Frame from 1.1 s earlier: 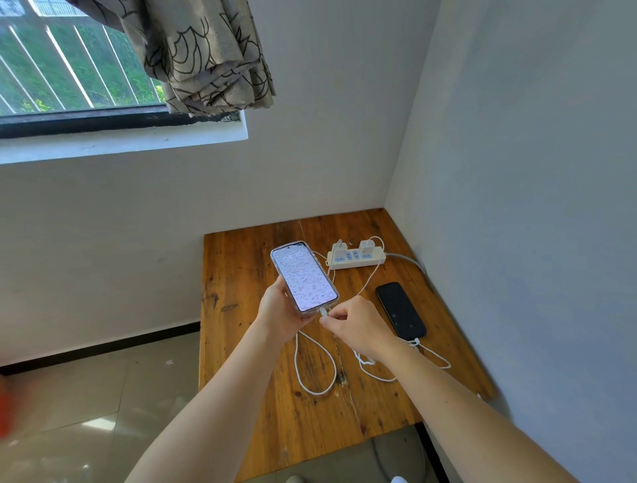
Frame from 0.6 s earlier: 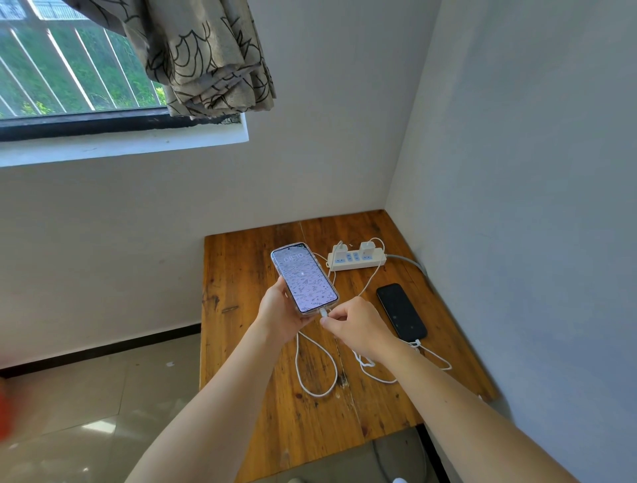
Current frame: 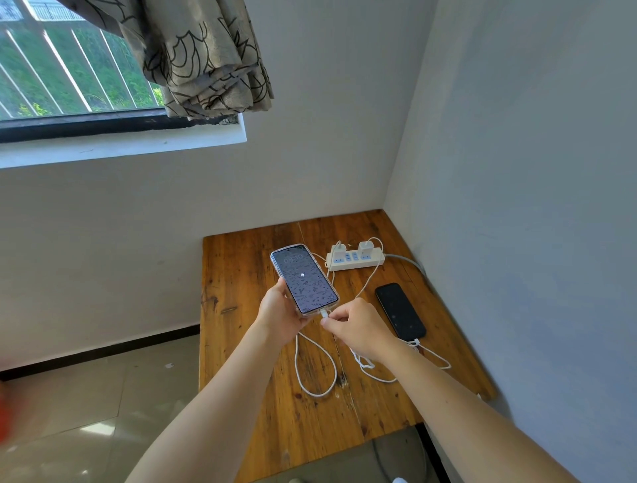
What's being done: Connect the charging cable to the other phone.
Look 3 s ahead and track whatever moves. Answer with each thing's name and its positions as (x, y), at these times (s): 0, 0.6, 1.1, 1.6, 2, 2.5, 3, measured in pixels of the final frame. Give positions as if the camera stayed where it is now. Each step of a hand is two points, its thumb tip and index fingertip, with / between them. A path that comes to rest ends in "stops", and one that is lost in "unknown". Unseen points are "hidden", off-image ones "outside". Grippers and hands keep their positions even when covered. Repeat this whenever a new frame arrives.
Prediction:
phone with lit screen in clear case: (305, 279) (306, 280) (307, 283) (308, 297) (309, 316) (309, 327) (307, 329)
white charging cable: (325, 315) (327, 316) (327, 319) (329, 334) (331, 358) (330, 377) (324, 364)
left hand: (287, 278)/(302, 278) (287, 279)/(305, 283) (288, 280)/(306, 284) (294, 297)/(307, 303) (302, 325)/(310, 328) (298, 346)/(298, 349) (286, 361)/(279, 349)
right hand: (321, 318)/(322, 331) (322, 318)/(324, 333) (322, 322)/(324, 337) (326, 340)/(327, 353) (329, 361)/(327, 364) (329, 378)/(329, 382) (324, 341)/(325, 342)

